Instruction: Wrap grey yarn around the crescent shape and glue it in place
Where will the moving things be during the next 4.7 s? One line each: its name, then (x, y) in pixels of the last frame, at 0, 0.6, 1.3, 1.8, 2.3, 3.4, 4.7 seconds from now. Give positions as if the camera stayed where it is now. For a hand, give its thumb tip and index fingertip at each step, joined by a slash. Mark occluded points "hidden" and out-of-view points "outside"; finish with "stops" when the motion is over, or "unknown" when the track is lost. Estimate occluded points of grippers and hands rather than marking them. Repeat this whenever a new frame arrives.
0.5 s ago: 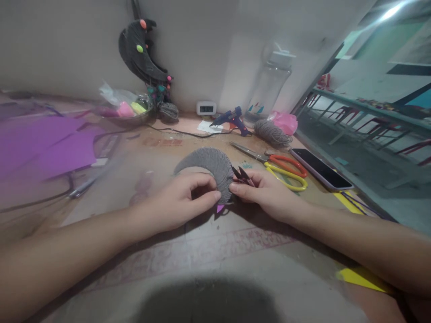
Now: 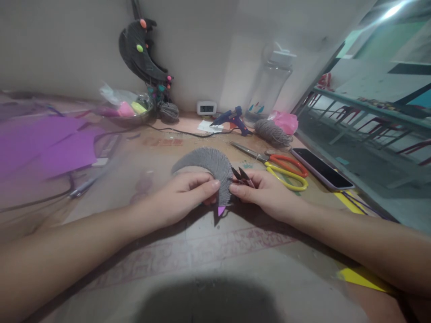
small pink thread snips: (245, 179) (245, 184) (244, 188) (246, 184) (241, 180) (237, 185) (237, 184)
left hand: (222, 182)/(211, 204) (221, 183)/(211, 201) (220, 194)/(204, 205) (224, 194)/(209, 206) (221, 192)/(208, 206) (219, 197)/(204, 208) (218, 199)/(201, 206)
right hand: (226, 189)/(227, 194) (224, 194)/(220, 198) (224, 197)/(232, 203) (230, 190)/(233, 192) (242, 179)/(232, 176) (238, 187)/(234, 184) (238, 187)/(233, 181)

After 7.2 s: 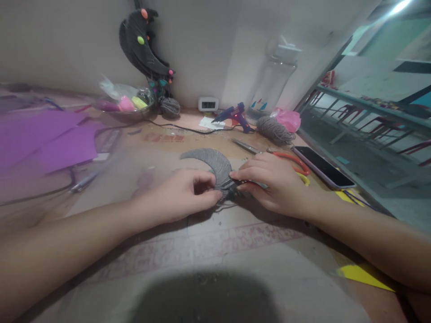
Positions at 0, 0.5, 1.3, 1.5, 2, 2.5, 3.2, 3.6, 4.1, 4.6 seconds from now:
left hand: (220, 194)/(207, 203) (221, 195)/(207, 203) (221, 193)/(208, 202) (222, 193)/(207, 202) (221, 193)/(206, 203) (222, 192)/(209, 202) (220, 193)/(212, 204) (217, 195)/(216, 202) (217, 192)/(220, 198) (215, 186)/(209, 199)

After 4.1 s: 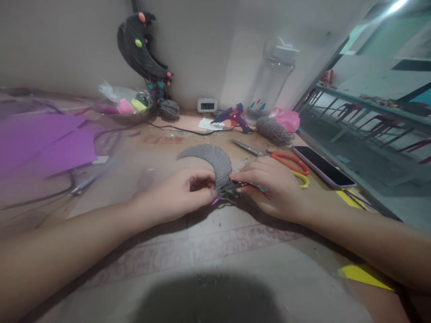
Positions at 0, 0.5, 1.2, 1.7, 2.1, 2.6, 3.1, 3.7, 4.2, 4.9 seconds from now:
small pink thread snips: (238, 185) (238, 186) (238, 184) (240, 182) (241, 182) (240, 182) (239, 182) (239, 183) (253, 166) (250, 174)
left hand: (217, 193)/(220, 199) (215, 187)/(208, 200) (219, 191)/(215, 201) (215, 194)/(210, 204) stops
right hand: (239, 187)/(232, 181) (239, 187)/(231, 182) (241, 186)/(232, 180) (243, 179)/(234, 177) (242, 179)/(234, 178) (241, 182)/(234, 181) (241, 181)/(233, 179) (239, 182)/(232, 181) (247, 173)/(242, 163) (231, 178)/(241, 186)

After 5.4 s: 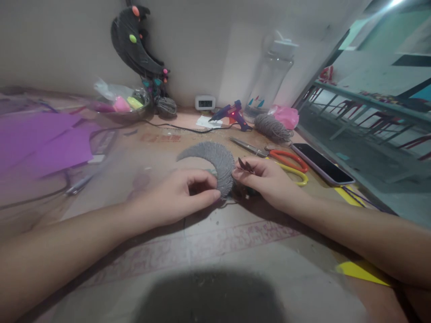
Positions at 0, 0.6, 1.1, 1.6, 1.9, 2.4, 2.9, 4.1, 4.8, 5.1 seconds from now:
small pink thread snips: (248, 169) (245, 167) (248, 173) (250, 169) (251, 169) (249, 179) (252, 172) stops
left hand: (222, 193)/(213, 202) (222, 192)/(212, 202) (223, 187)/(209, 203) (222, 181)/(209, 202) (219, 176)/(209, 200) (220, 189)/(207, 202) (218, 187)/(213, 200) (220, 192)/(212, 197) (225, 190)/(213, 199) (222, 184)/(210, 201)

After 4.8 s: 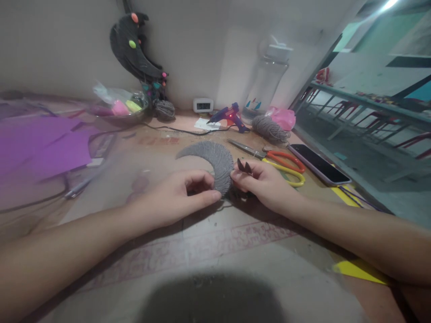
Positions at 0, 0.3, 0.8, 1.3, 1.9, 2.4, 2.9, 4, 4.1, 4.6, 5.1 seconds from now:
grey yarn-wrapped crescent: (218, 157) (218, 156) (220, 156) (217, 158) (209, 150) (198, 146) (189, 156) (177, 137) (176, 137) (179, 139) (180, 141)
small pink thread snips: (246, 170) (245, 171) (247, 167) (245, 172) (232, 188) (231, 148) (221, 158) stops
blue hot glue gun: (228, 114) (228, 114) (228, 114) (228, 114) (228, 114) (228, 114) (228, 114) (228, 114) (228, 114) (227, 114) (260, 80)
left hand: (222, 192)/(211, 200) (220, 186)/(208, 202) (217, 180)/(211, 196) (221, 184)/(210, 201) (216, 174)/(204, 190) (206, 167)/(203, 176) (206, 169)/(213, 163) (195, 146)/(194, 161) (195, 146)/(194, 161) (194, 150)/(193, 162) (195, 151)/(193, 162)
right hand: (226, 177)/(241, 186) (226, 178)/(242, 187) (230, 173)/(242, 184) (226, 177)/(241, 187) (214, 194)/(223, 197) (234, 153)/(228, 135) (207, 169)/(214, 177) (241, 134)/(240, 134) (244, 133)/(243, 129) (229, 122)/(231, 117) (244, 101)/(242, 105)

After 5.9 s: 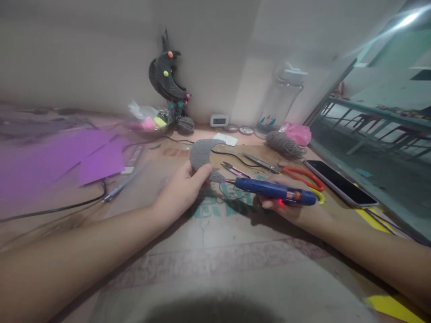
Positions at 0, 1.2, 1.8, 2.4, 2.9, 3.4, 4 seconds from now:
grey yarn-wrapped crescent: (200, 156) (199, 156) (199, 156) (198, 156) (200, 154) (200, 155) (208, 162)
blue hot glue gun: (275, 192) (270, 195) (273, 193) (274, 170) (246, 124) (242, 130) (242, 132)
left hand: (213, 165)/(210, 174) (211, 165)/(208, 176) (212, 164)/(209, 176) (210, 163)/(209, 176) (216, 162)/(210, 176) (213, 162)/(208, 177) (218, 169)/(215, 156)
right hand: (258, 200)/(264, 199) (254, 202)/(260, 198) (257, 198)/(265, 199) (263, 175)/(266, 183) (243, 133)/(245, 130) (243, 141)/(246, 133) (233, 205)/(234, 211)

